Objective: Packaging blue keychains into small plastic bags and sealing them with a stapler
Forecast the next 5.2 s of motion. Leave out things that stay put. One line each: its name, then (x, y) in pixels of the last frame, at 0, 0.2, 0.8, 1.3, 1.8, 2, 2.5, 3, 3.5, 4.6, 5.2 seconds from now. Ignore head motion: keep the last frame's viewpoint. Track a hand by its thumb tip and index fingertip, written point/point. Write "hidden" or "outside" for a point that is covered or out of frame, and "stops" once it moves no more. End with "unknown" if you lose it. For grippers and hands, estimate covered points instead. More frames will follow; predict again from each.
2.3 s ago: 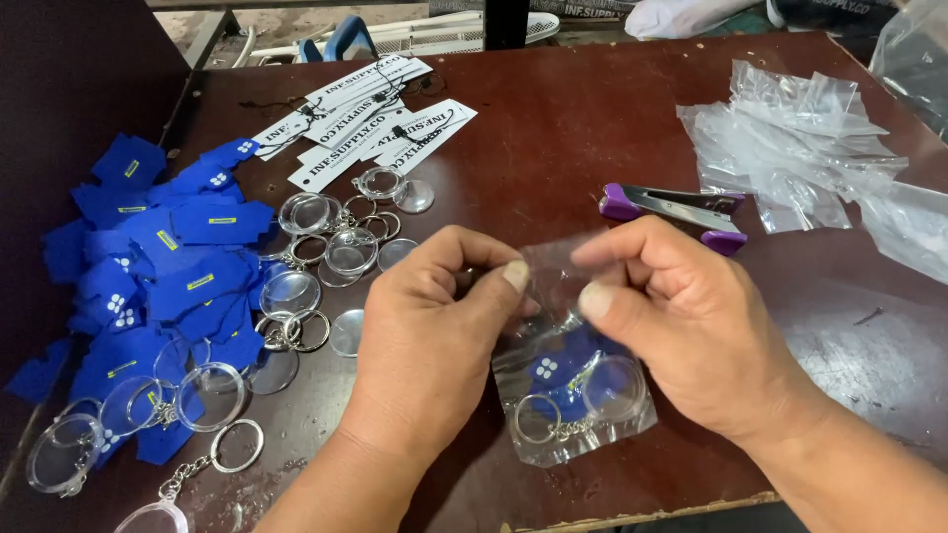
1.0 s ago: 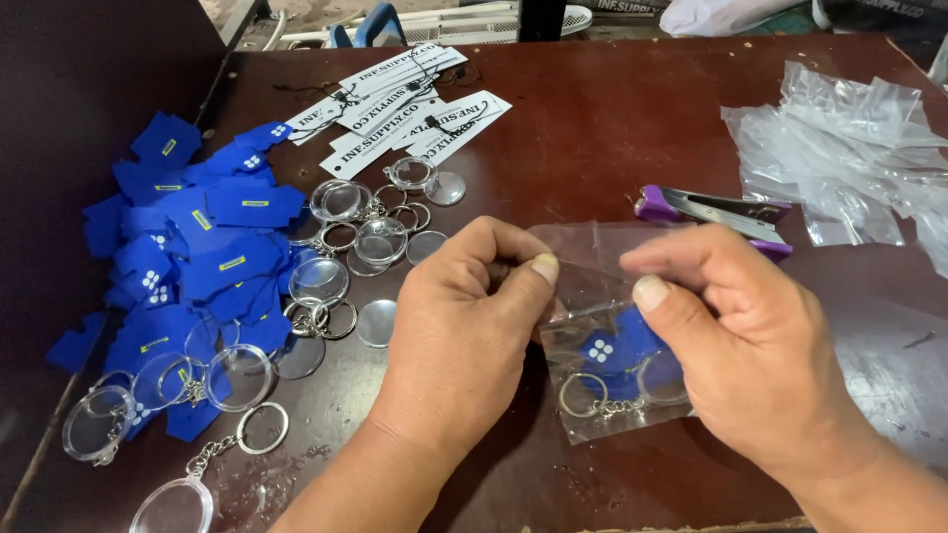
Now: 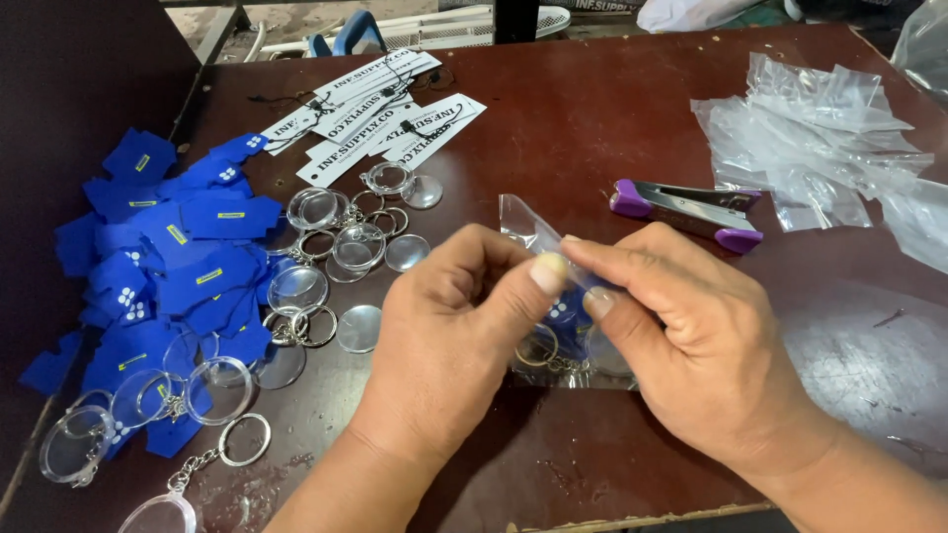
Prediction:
clear plastic bag with blue keychain: (569, 314) (566, 318) (553, 335) (566, 384) (579, 373) (576, 359) (586, 363) (589, 362) (595, 375) (581, 299) (599, 313)
left hand: (559, 262)/(538, 288) (541, 256)/(544, 295) (537, 259)/(545, 255) (549, 312)/(552, 267) (587, 290)/(547, 318) (555, 297)/(558, 297) (558, 300)/(571, 293) (573, 283)/(549, 317) (600, 303)/(549, 327) (550, 229)/(540, 266) (535, 257)/(541, 262)
right hand: (590, 295)/(569, 239) (591, 290)/(569, 241) (568, 328)/(548, 277) (567, 277)/(543, 270) (576, 264)/(593, 279) (593, 256)/(581, 259) (585, 249)/(583, 266) (601, 243)/(584, 255) (604, 246)/(592, 264) (615, 250)/(587, 218) (610, 262)/(601, 280)

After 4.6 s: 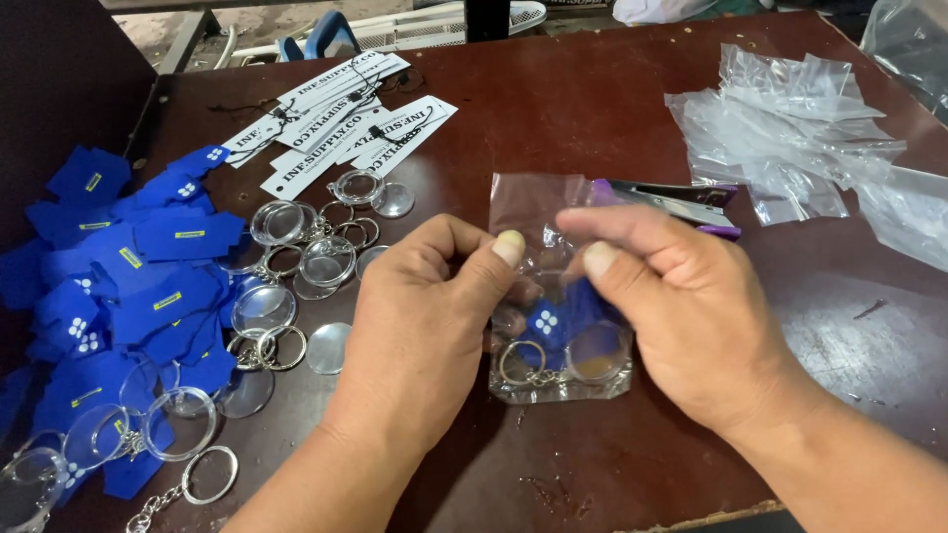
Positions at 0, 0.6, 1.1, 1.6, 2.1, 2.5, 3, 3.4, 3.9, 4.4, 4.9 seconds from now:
clear plastic bag with blue keychain: (557, 308) (575, 322) (581, 339) (569, 326) (546, 346) (562, 394) (570, 356) (562, 361) (562, 359) (569, 364) (568, 349)
left hand: (521, 237)/(511, 276) (506, 266)/(513, 272) (477, 253)/(502, 231) (470, 220)/(474, 208) (509, 277)/(469, 198) (541, 315)/(493, 186) (565, 298)/(536, 312) (561, 294)/(518, 323) (535, 298)/(542, 318) (565, 306)/(539, 326) (547, 284)/(524, 324)
right hand: (590, 255)/(560, 222) (585, 268)/(577, 286) (597, 288)/(553, 273) (590, 289)/(552, 260) (576, 315)/(533, 297) (529, 264)/(516, 269) (576, 224)/(574, 239) (555, 235)/(565, 243) (580, 224)/(554, 235) (563, 239)/(578, 250) (595, 209)/(566, 236)

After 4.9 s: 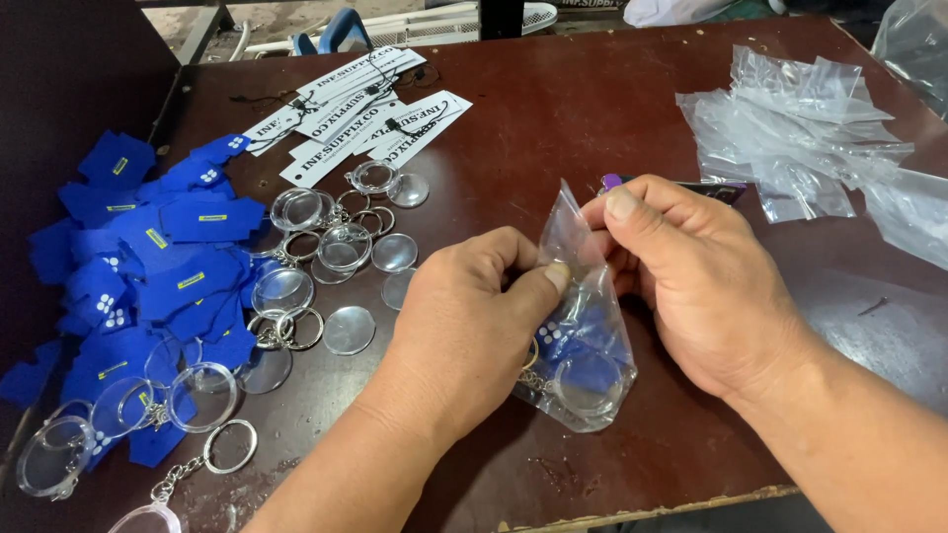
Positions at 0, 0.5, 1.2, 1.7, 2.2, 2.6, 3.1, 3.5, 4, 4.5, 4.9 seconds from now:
clear plastic bag with blue keychain: (579, 333) (581, 336) (581, 358) (575, 344) (576, 348) (573, 348) (585, 339) (590, 335) (585, 341) (581, 332) (588, 329)
left hand: (561, 270)/(538, 308) (557, 282)/(549, 311) (562, 279)/(548, 301) (554, 256)/(542, 287) (547, 267)/(549, 272) (551, 264)/(573, 256) (539, 285)/(576, 256) (547, 277)/(576, 227) (560, 274)/(563, 248) (531, 275)/(540, 245) (550, 278)/(565, 265)
right hand: (608, 198)/(579, 225) (596, 222)/(571, 218) (584, 240)/(571, 239) (574, 255)/(566, 261) (582, 264)/(567, 258) (583, 262)/(569, 242) (592, 263)/(581, 237) (579, 273)/(572, 227) (583, 273)/(570, 231) (582, 275)/(569, 225) (580, 261)/(598, 249)

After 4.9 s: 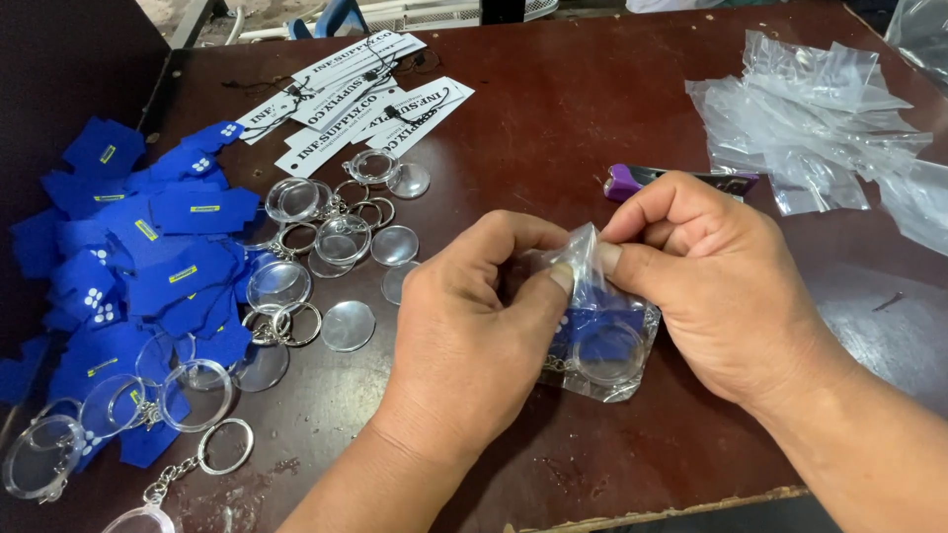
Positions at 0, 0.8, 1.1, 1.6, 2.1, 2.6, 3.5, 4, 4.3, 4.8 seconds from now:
clear plastic bag with blue keychain: (595, 326) (589, 328) (593, 329) (589, 333) (581, 328) (578, 338) (572, 328) (578, 336) stops
left hand: (557, 273)/(572, 259) (534, 290)/(576, 275) (561, 278)/(571, 281) (573, 277)/(573, 277) (548, 266)/(547, 237) (552, 271)/(555, 281) (543, 267)/(548, 274) (553, 274)/(554, 278) (547, 284)/(566, 281) (559, 285)/(562, 276)
right hand: (586, 255)/(606, 242) (585, 262)/(591, 248) (629, 225)/(581, 245) (575, 254)/(577, 260) (588, 264)/(589, 223) (590, 271)/(585, 224) (590, 256)/(571, 227) (586, 274)/(574, 270) (596, 285)/(581, 270) (576, 294)/(579, 286)

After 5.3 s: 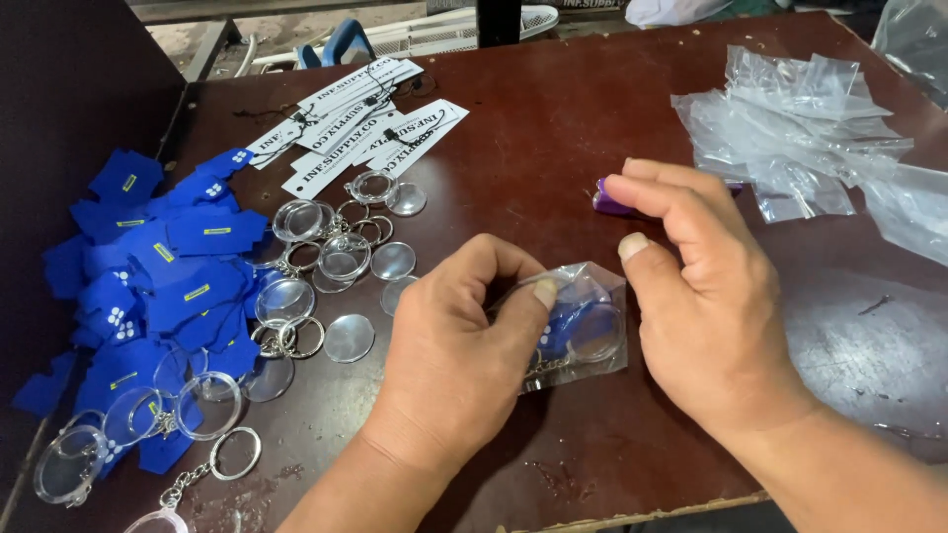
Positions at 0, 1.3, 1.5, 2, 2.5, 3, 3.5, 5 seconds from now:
clear plastic bag with blue keychain: (570, 326) (561, 331) (557, 333) (561, 333) (559, 336) (558, 339) (562, 336) (543, 334)
purple and metal stapler: (662, 203) (618, 234) (618, 217) (616, 230) (614, 240) (611, 240) (609, 239) (601, 251)
left hand: (542, 287)/(539, 300) (525, 294)/(531, 306) (526, 294)/(528, 302) (527, 290)/(529, 300) (524, 296)/(530, 306) (524, 301)/(530, 309) (529, 297)/(531, 306) (530, 287)/(534, 273)
right hand: (640, 242)/(609, 189) (581, 243)/(600, 216) (584, 228)/(615, 208) (592, 247)/(594, 190) (597, 252)/(590, 207) (602, 255)/(590, 209) (596, 252)/(589, 209) (565, 284)/(551, 246)

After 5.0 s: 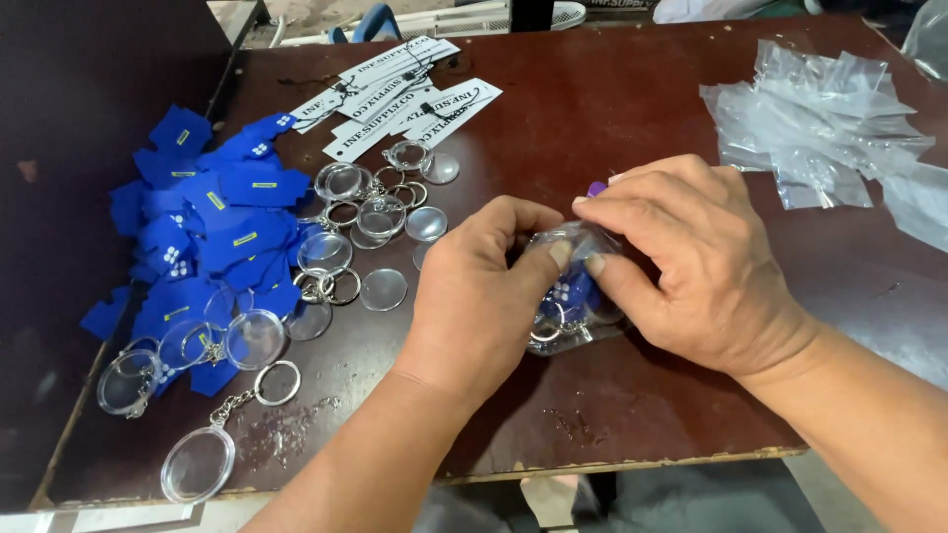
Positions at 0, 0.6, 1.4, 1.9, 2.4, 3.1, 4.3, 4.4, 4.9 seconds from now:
clear plastic bag with blue keychain: (569, 292) (580, 294) (594, 284) (592, 296) (583, 297) (577, 278) (554, 261) (555, 266) (567, 278)
purple and metal stapler: (630, 212) (630, 212) (630, 212) (630, 212) (630, 212) (630, 212) (642, 225) (637, 229) (712, 194)
left hand: (560, 247)/(563, 235) (558, 263)/(568, 250) (559, 231)/(552, 262) (564, 249)/(567, 257) (545, 255)/(575, 231) (559, 239)/(551, 257) (527, 224)/(532, 239) (527, 231)/(531, 246) (540, 244)/(541, 259)
right hand: (593, 245)/(583, 207) (589, 251)/(592, 202) (602, 223)/(598, 226) (607, 246)/(606, 252) (611, 247)/(595, 234) (615, 240)/(604, 199) (614, 256)/(634, 185) (617, 260)/(626, 205) (734, 159)/(696, 171)

